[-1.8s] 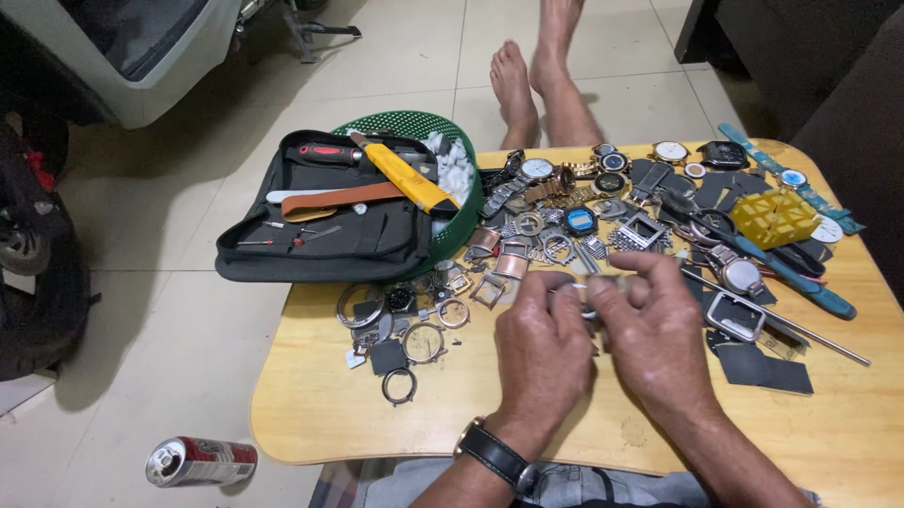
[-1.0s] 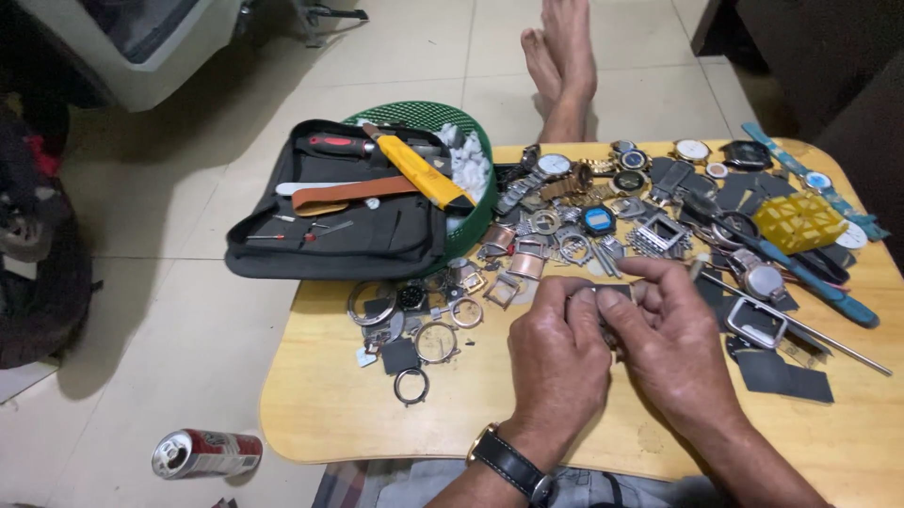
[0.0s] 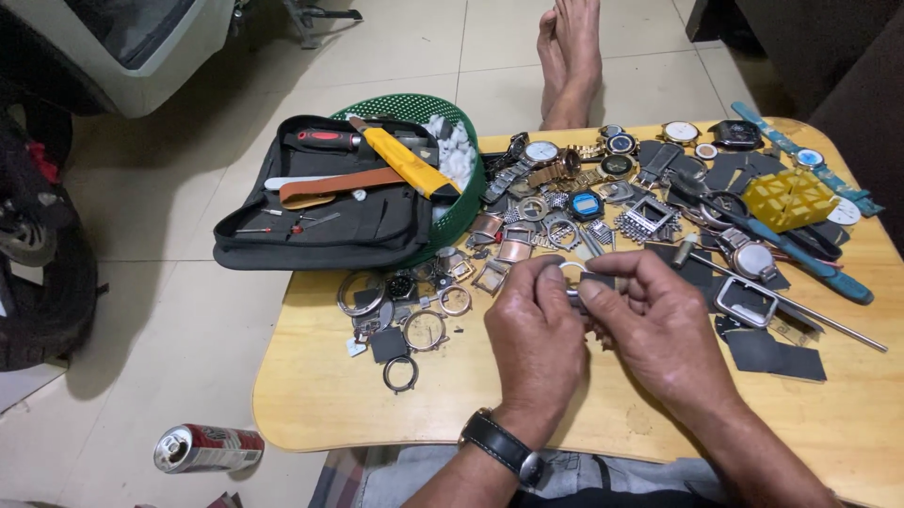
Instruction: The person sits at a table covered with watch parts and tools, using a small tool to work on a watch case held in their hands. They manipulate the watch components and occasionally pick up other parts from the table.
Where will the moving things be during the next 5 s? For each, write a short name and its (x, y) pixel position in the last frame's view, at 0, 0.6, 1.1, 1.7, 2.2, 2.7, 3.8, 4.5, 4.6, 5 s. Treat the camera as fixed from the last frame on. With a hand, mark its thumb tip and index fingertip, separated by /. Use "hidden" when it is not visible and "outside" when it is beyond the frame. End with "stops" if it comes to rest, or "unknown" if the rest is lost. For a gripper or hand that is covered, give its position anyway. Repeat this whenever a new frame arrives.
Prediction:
round silver watch case: (572, 278) (594, 290) (601, 293) (602, 297) (597, 285) (610, 288) (603, 289) (613, 292) (609, 292) (601, 286)
small folded dark sandpaper piece: (596, 284) (605, 282) (612, 280) (610, 283) (615, 277) (616, 282) (610, 282) (623, 276) stops
left hand: (557, 275)/(565, 265) (583, 290)/(589, 275) (585, 294)/(588, 285) (585, 291)/(590, 282) (586, 287)/(591, 269) (592, 276)/(590, 276) (592, 281)/(587, 279) (598, 292)/(596, 261) (596, 292)/(610, 267) (584, 281)/(586, 281)
right hand: (586, 297)/(588, 273) (608, 285)/(605, 267) (618, 273)/(626, 252) (619, 275)/(628, 257) (613, 287)/(621, 257) (620, 276)/(629, 247) (619, 279)/(631, 247) (630, 270)/(644, 249) (625, 282)/(642, 251) (617, 285)/(635, 249)

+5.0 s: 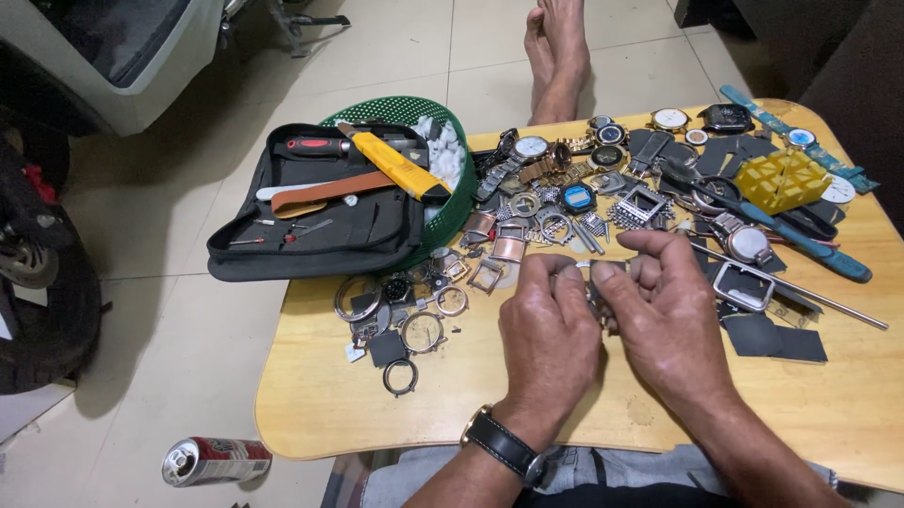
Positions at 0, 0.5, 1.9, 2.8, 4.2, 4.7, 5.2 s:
left hand: (571, 275)/(574, 274) (579, 279)/(583, 275) (578, 280)/(587, 268) (588, 283)/(594, 265) (573, 281)/(580, 268) (578, 278)/(577, 274) (581, 279)/(586, 274)

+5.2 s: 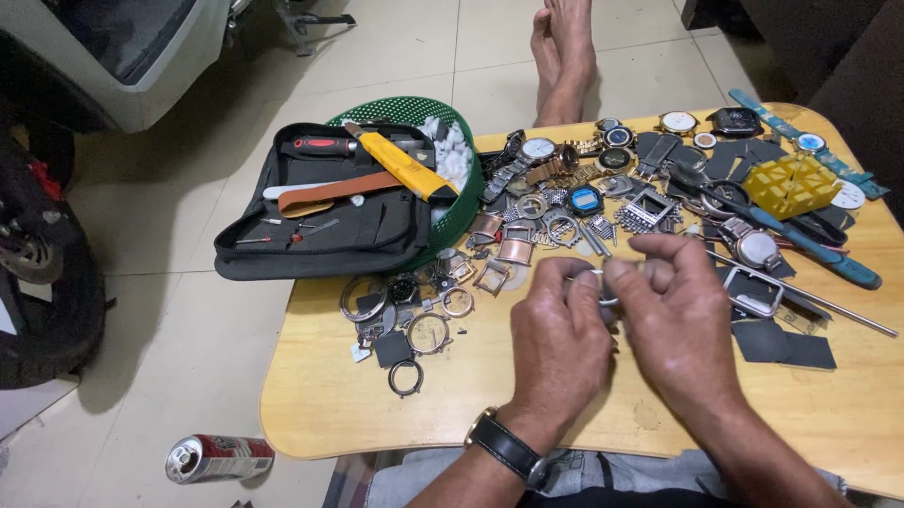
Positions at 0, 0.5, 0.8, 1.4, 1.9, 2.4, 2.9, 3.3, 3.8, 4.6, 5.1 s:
round silver watch case: (603, 288) (605, 289) (602, 287) (619, 294) (601, 285) (608, 288) (614, 288) (621, 293) (602, 279) stops
right hand: (619, 271)/(635, 246) (616, 278)/(633, 245) (620, 280)/(638, 243) (624, 263)/(633, 236) (617, 284)/(633, 245) (625, 273)/(634, 245) (624, 267)/(638, 241) (636, 265)/(643, 240) (620, 284)/(628, 251) stops

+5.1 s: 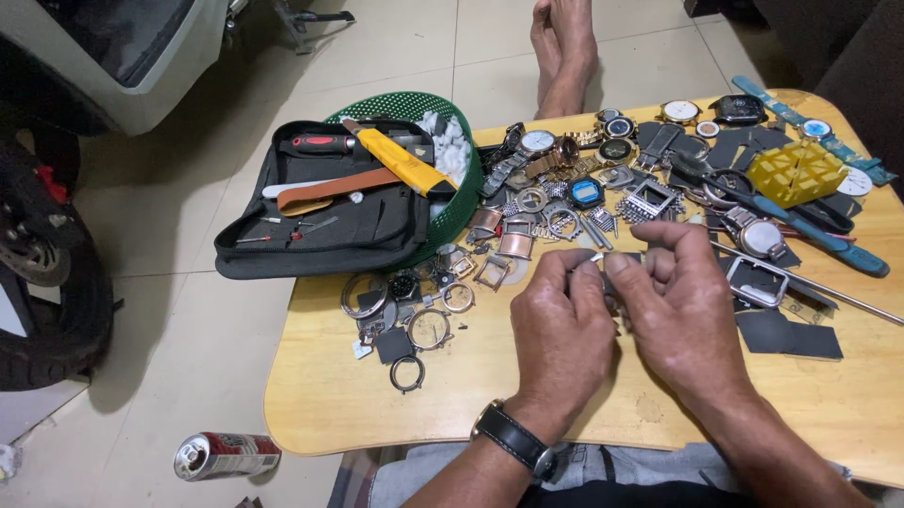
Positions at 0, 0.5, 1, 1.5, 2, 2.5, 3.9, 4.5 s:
round silver watch case: (600, 271) (604, 279) (614, 283) (606, 282) (626, 290) (597, 274) (612, 281) (618, 285)
left hand: (592, 271)/(599, 264) (590, 278)/(601, 258) (600, 275)/(600, 266) (591, 272)/(596, 269) (611, 282)/(604, 285) (582, 269)/(592, 266) (596, 285)/(604, 260) (599, 281)/(600, 250)

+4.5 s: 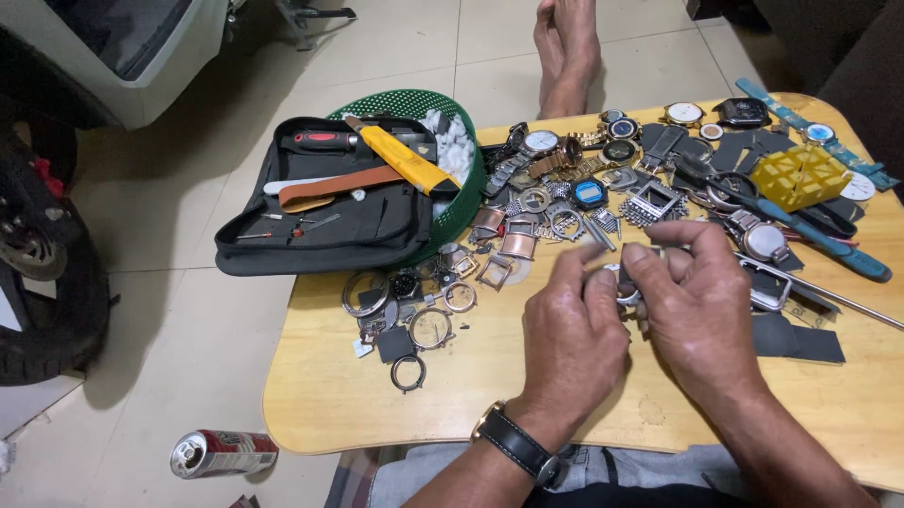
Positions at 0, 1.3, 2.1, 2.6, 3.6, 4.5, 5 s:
left hand: (604, 279)/(605, 248) (599, 272)/(604, 270) (612, 280)/(612, 279) (594, 265)/(606, 270) (590, 264)/(603, 273) (568, 245)/(573, 243) (600, 268)/(618, 279)
right hand: (634, 258)/(650, 236) (626, 275)/(640, 239) (639, 258)/(653, 238) (629, 262)/(647, 237) (615, 268)/(638, 241) (639, 250)/(658, 236) (623, 258)/(643, 241)

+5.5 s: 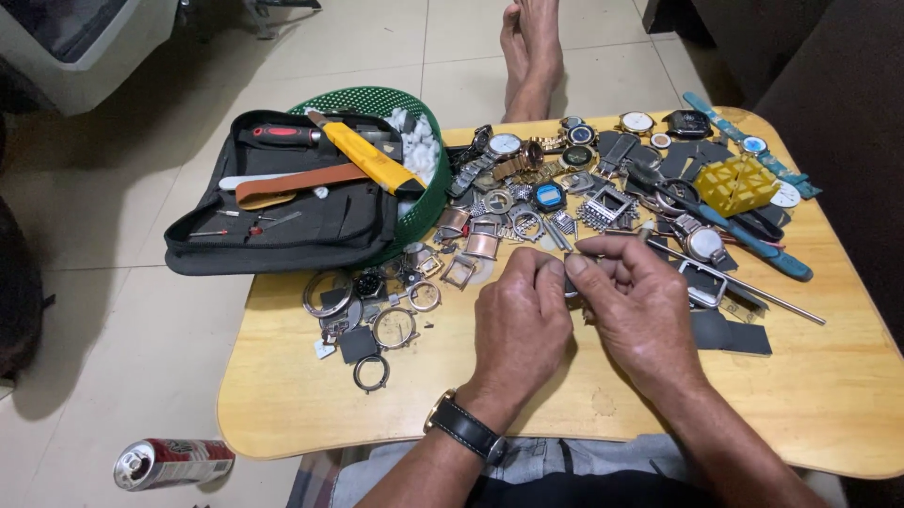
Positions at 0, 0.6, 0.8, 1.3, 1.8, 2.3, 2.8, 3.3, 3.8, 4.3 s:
left hand: (544, 264)/(558, 277) (535, 263)/(550, 268) (563, 281)/(572, 272) (556, 274)/(557, 252) (551, 269)/(553, 266) (565, 273)/(569, 278) (547, 262)/(560, 267) (550, 263)/(564, 270) (551, 263)/(564, 268) (541, 262)/(551, 253)
right hand: (574, 261)/(581, 249) (582, 266)/(599, 238) (590, 257)/(604, 240) (579, 266)/(593, 242) (578, 276)/(597, 239) (592, 257)/(606, 240) (579, 262)/(597, 246) (587, 258)/(597, 241) (588, 252)/(601, 241) (575, 268)/(594, 242)

